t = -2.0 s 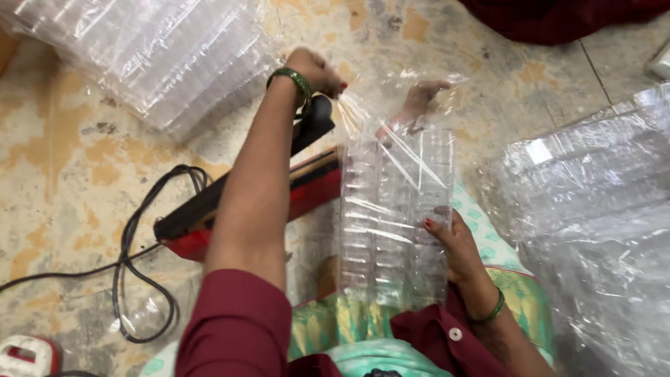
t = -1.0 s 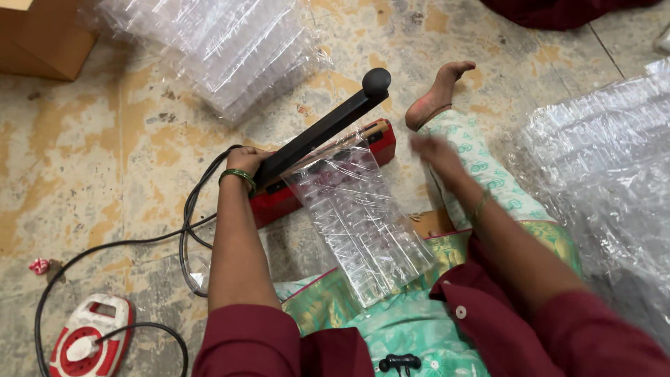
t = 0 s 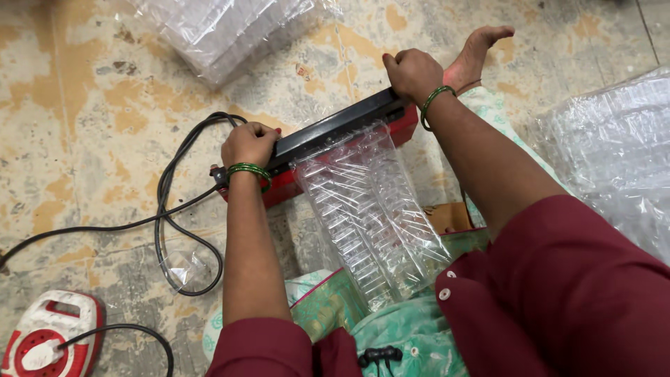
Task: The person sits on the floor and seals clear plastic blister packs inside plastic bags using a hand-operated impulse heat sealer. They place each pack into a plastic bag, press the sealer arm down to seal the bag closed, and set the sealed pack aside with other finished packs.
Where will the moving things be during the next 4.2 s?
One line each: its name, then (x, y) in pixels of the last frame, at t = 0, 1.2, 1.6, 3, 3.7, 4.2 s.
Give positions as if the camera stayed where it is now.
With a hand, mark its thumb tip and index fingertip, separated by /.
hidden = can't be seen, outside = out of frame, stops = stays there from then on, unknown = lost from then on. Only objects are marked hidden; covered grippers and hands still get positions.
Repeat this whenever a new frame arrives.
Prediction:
clear bagged blister pack: (372, 218) (368, 216) (365, 207) hidden outside hidden
left hand: (278, 131)/(272, 136) (269, 130)/(262, 134) (261, 107)/(253, 114) (345, 195)/(343, 190) (311, 201)/(308, 198) (311, 220)/(310, 216)
right hand: (386, 56)/(394, 70) (380, 49)/(394, 61) (401, 171)/(407, 150) unknown

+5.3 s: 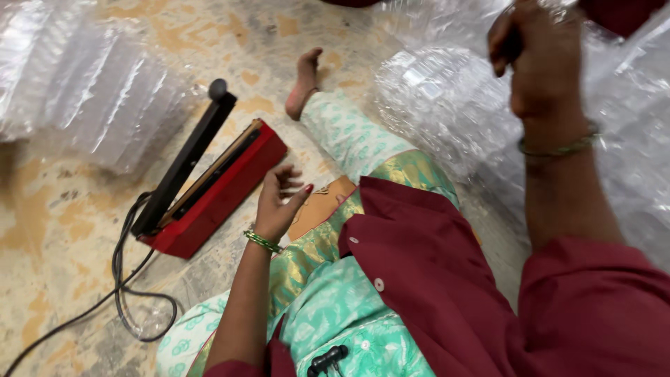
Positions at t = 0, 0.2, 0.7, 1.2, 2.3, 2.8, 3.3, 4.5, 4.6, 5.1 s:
clear bagged blister pack: (471, 42) (388, 87) (244, 217) (257, 204) (307, 160) (321, 167) (286, 231) (293, 226) stops
left hand: (309, 190)/(291, 167) (316, 198)/(240, 137) (187, 232)/(187, 231) (175, 233)/(191, 224) (180, 90)/(177, 90) (226, 115)/(223, 121) (189, 187)/(182, 196) (196, 195)/(195, 200) stops
right hand: (528, 5)/(509, 41) (527, 1)/(505, 70) (293, 148)/(302, 180) (311, 198)/(304, 109) (339, 152)/(329, 140) (338, 144)/(334, 145) (304, 203)/(298, 205) unknown

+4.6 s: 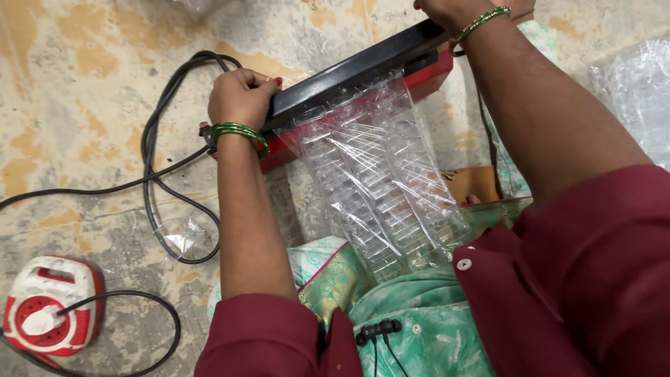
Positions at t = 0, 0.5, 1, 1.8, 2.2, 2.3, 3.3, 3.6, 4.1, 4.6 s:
clear bagged blister pack: (379, 183) (381, 182) (375, 184) (375, 155) (440, 141) (446, 132) outside outside outside outside
left hand: (276, 83)/(270, 87) (277, 83)/(270, 89) (271, 77)/(264, 84) (375, 179)/(356, 161) (385, 194)/(372, 141) (363, 185)/(363, 136) (412, 177)/(401, 150) (411, 189)/(404, 160) (419, 202)/(413, 180) (415, 202)/(408, 178)

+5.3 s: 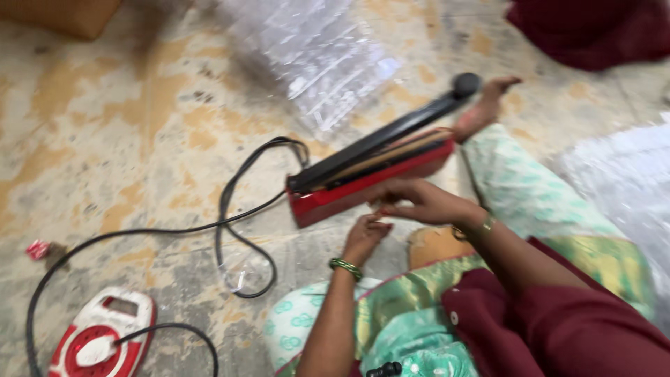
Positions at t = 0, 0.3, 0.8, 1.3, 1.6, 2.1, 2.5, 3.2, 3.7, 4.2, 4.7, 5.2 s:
clear bagged blister pack: hidden hidden hidden outside outside outside (493, 278) (586, 327) (523, 255) (521, 194) (489, 208) (458, 226)
left hand: (389, 227)/(381, 215) (366, 229)/(358, 220) (368, 245)/(362, 230) (409, 285)/(398, 268) (418, 276)/(408, 254) (380, 266)/(375, 246) (462, 318)/(397, 222) (501, 321)/(499, 313) (623, 279)/(617, 272) (514, 32)/(486, 49) (442, 84)/(429, 88) (384, 109)/(365, 110)
right hand: (383, 204)/(371, 191) (574, 218)/(558, 205) (605, 266)/(600, 259) outside/(635, 260) outside outside (653, 242)/(602, 269) outside/(634, 317) (480, 276)/(482, 219) (551, 233)/(530, 207) (533, 221)/(511, 209) (502, 222)/(488, 216)

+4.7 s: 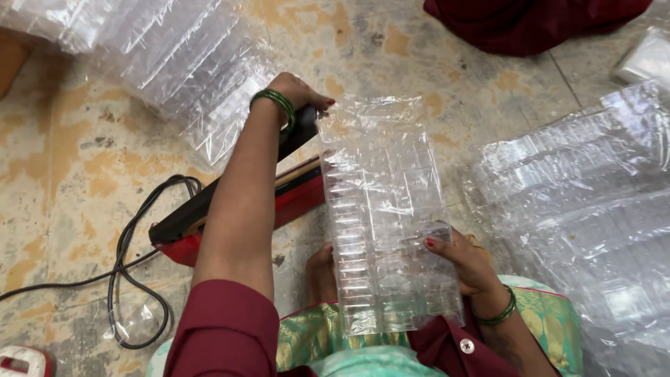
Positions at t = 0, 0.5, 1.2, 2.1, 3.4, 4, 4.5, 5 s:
red and black impulse heat sealer: (251, 201) (251, 201) (251, 201) (272, 194) (264, 197) (246, 208) stops
clear bagged blister pack: (389, 228) (377, 244) (303, 265) (313, 271) (314, 273) (313, 250) (263, 236) (224, 90)
left hand: (329, 103)/(320, 107) (297, 128)/(282, 130) (217, 178)/(210, 182) (225, 186)/(220, 189) (226, 186)/(216, 184) (284, 251)/(271, 248) (198, 266)/(208, 238) (288, 255)/(294, 239)
right hand: (430, 241)/(420, 225) (413, 239)/(406, 231) (335, 253)/(333, 246) (335, 120)/(334, 125) (322, 121)/(338, 127) (327, 160)/(346, 149) (328, 274)/(312, 239) (218, 48)/(216, 57)

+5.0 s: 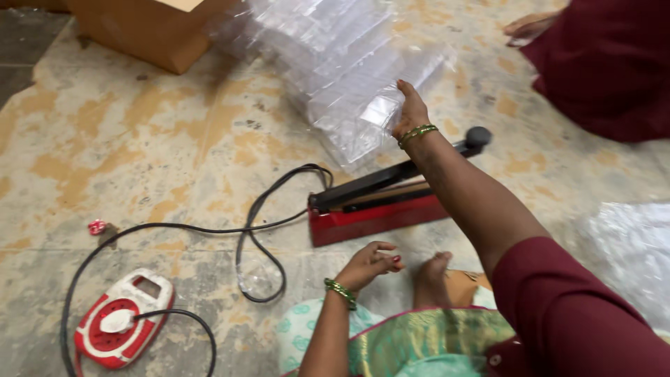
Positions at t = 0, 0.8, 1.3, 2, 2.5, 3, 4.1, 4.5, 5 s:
clear bagged blister pack: (379, 107) (386, 125) (386, 125) (386, 125) (386, 125) (386, 125) (386, 125) (386, 125) hidden
clear bagged blister pack: (631, 230) (631, 230) (651, 244) (631, 233) (578, 294) (541, 291) (557, 280) (538, 266) (527, 237)
left hand: (393, 259)/(394, 248) (362, 279)/(366, 265) (335, 277)/(333, 266) (364, 288)/(362, 270) (562, 336)/(577, 284) (489, 272)/(482, 273) (515, 252)/(503, 213) (514, 224)/(498, 211) (519, 113)/(501, 105)
right hand: (397, 74)/(386, 81) (451, 177)/(452, 152) (555, 259)/(597, 237) (559, 226)/(565, 221) (614, 252)/(638, 255) (579, 256)/(591, 251) (655, 279)/outside (557, 302)/(579, 249) (569, 275)/(552, 243)

